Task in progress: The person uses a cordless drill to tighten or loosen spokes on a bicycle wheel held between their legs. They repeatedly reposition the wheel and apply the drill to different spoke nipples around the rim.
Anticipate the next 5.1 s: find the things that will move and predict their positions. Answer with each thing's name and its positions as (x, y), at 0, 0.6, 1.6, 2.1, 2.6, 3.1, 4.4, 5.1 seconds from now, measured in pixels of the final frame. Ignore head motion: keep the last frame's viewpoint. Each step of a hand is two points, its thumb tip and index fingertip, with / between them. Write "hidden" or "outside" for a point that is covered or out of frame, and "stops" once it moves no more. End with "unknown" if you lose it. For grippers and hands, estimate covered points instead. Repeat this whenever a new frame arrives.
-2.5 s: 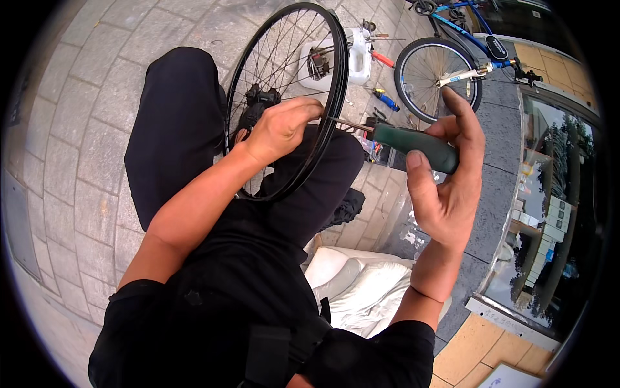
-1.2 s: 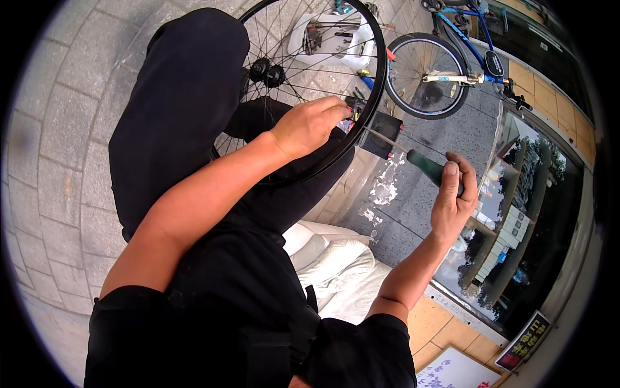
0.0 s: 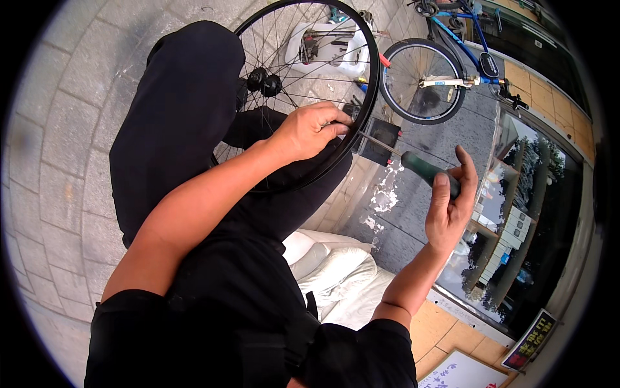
black spoked bicycle wheel without tire: (291, 95) (291, 95) (291, 97) (291, 97) (291, 97) (291, 97) (274, 93) (246, 79)
green-handled screwdriver: (413, 162) (412, 160) (410, 160) (409, 158) (407, 159) (404, 156) (300, 156) (244, 168)
left hand: (341, 129)/(345, 124) (343, 127)/(345, 121) (339, 133)/(344, 124) (339, 131)/(344, 122) (339, 127)/(343, 122) (338, 123)/(341, 120) (287, 72)/(292, 75) (263, 18)/(255, 14)
right hand: (444, 172)/(457, 152) (443, 166)/(455, 147) (433, 171)/(450, 152) (429, 172)/(457, 153) (433, 170)/(449, 150) (437, 170)/(451, 152) (310, 156)/(305, 153) (239, 175)/(242, 172)

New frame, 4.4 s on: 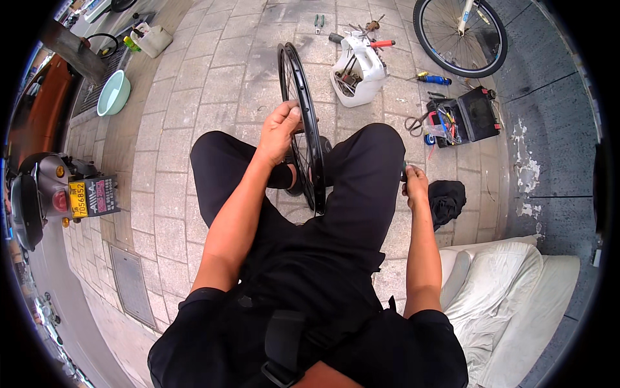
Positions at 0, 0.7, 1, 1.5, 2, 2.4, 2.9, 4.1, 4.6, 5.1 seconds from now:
black spoked bicycle wheel without tire: (303, 128) (280, 131) (276, 114) (280, 113) (266, 109) (258, 112) (246, 109) (260, 96) (221, 55) (233, 40)
green-handled screwdriver: (404, 172) (368, 208) (368, 212) (395, 197) (395, 197) (395, 197) (395, 197) hidden hidden hidden
left hand: (297, 111)/(307, 111) (249, 97)/(249, 98) (245, 74)/(244, 76) (266, 81)/(261, 77) (239, 71)/(239, 65) (217, 63)/(224, 60) (202, 66)/(210, 62) (273, 64)/(262, 71) (204, 52)/(197, 71) (221, 24)/(210, 38)
right hand: (407, 166)/(405, 166) (366, 216)/(371, 214) (366, 216)/(367, 215) (369, 216)/(366, 218) (408, 181)/(404, 183) (358, 233)/(358, 230) (339, 238)/(339, 236) (294, 107)/(291, 107) (324, 59)/(334, 54) (354, 65)/(374, 66)

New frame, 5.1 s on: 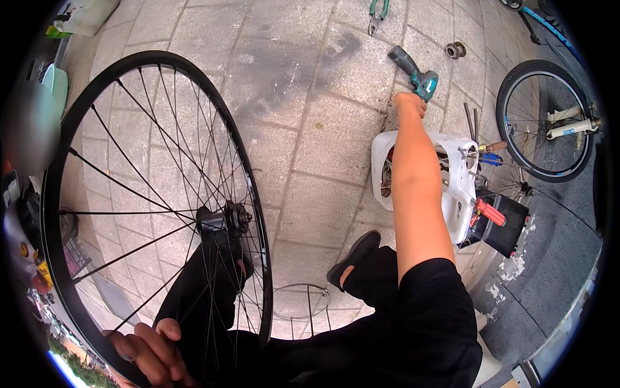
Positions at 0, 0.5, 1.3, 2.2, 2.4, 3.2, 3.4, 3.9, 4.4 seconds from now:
black spoked bicycle wheel without tire: (160, 213) (169, 331) (224, 335) (197, 311) (219, 333) (224, 322) (209, 283) (183, 202) (220, 161)
teal cordless drill: (418, 77) (387, 47) outside (431, 373) (437, 356) (436, 343) (433, 346) (434, 346) (430, 333)
left hand: outside/(123, 338) (191, 383)/(150, 325) (236, 347)/(214, 320) (159, 333)/(130, 317) (202, 354)/(181, 348) (178, 354)/(150, 326) (116, 304)/(108, 259) (39, 130)/(55, 125) (55, 80)/(80, 60)
right hand: (399, 98)/(426, 109) (395, 66)/(392, 72) unknown

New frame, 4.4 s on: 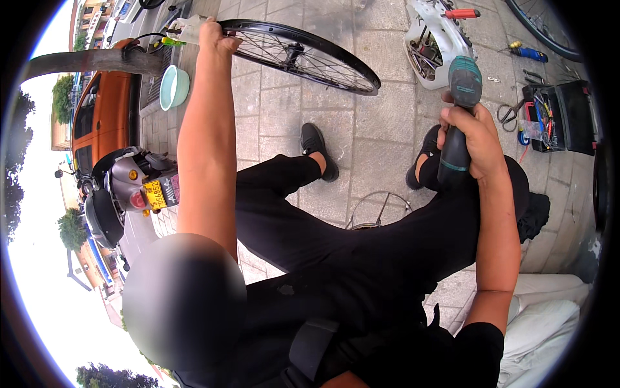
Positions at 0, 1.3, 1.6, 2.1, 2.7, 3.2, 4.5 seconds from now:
black spoked bicycle wheel without tire: (295, 56) (329, 46) (331, 49) (313, 59) (291, 53) (282, 55) (326, 108)
teal cordless drill: (461, 109) (468, 114) (473, 114) (473, 112) (478, 117) (479, 117) (491, 123)
left hand: (213, 18)/(224, 13) outside outside outside (212, 38)/(221, 38) (198, 51)/(205, 54) (320, 79)/(313, 80)
right hand: (446, 108)/(440, 98) (451, 116)/(450, 102) (454, 112)/(452, 100) (456, 111)/(452, 98) (459, 116)/(453, 101) (460, 118)/(453, 99) (475, 110)/(468, 98)

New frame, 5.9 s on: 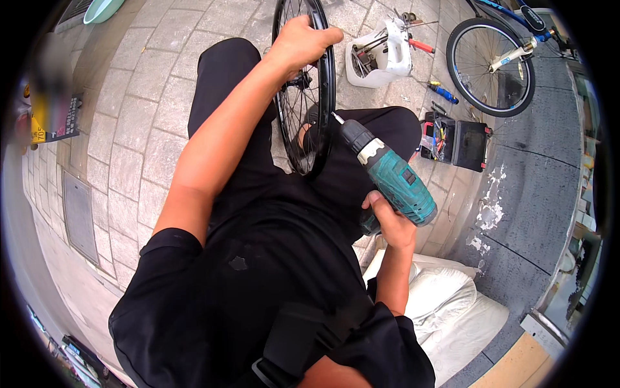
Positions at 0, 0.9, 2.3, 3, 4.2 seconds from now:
black spoked bicycle wheel without tire: (304, 85) (308, 76) (337, 83) stops
teal cordless drill: (389, 177) (383, 173) (420, 182) (403, 180) (410, 175)
left hand: (341, 35)/(327, 37) (309, 125)/(315, 113) (355, 112)/(360, 109) stops
right hand: (374, 197)/(373, 186) (366, 191)/(368, 179) (413, 200)/(426, 171) (412, 192)/(418, 154) (427, 185)/(420, 150)

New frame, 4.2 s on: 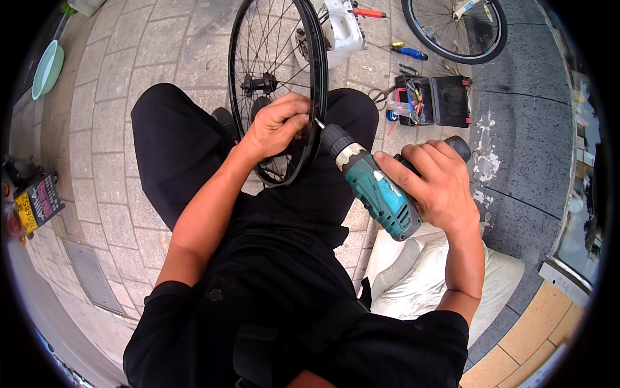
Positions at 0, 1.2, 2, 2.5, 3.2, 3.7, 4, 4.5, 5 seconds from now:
black spoked bicycle wheel without tire: (277, 87) (295, 86) stops
teal cordless drill: (376, 184) (429, 183) (440, 180) (435, 174) (436, 168) stops
left hand: (305, 118)/(310, 115) (348, 149)/(347, 113) (357, 148)/(350, 116) stops
right hand: (400, 187)/(381, 155) (422, 193)/(426, 181) (427, 195)/(425, 187) (421, 193)/(420, 185) (422, 192)/(420, 182) (423, 190)/(420, 181) stops

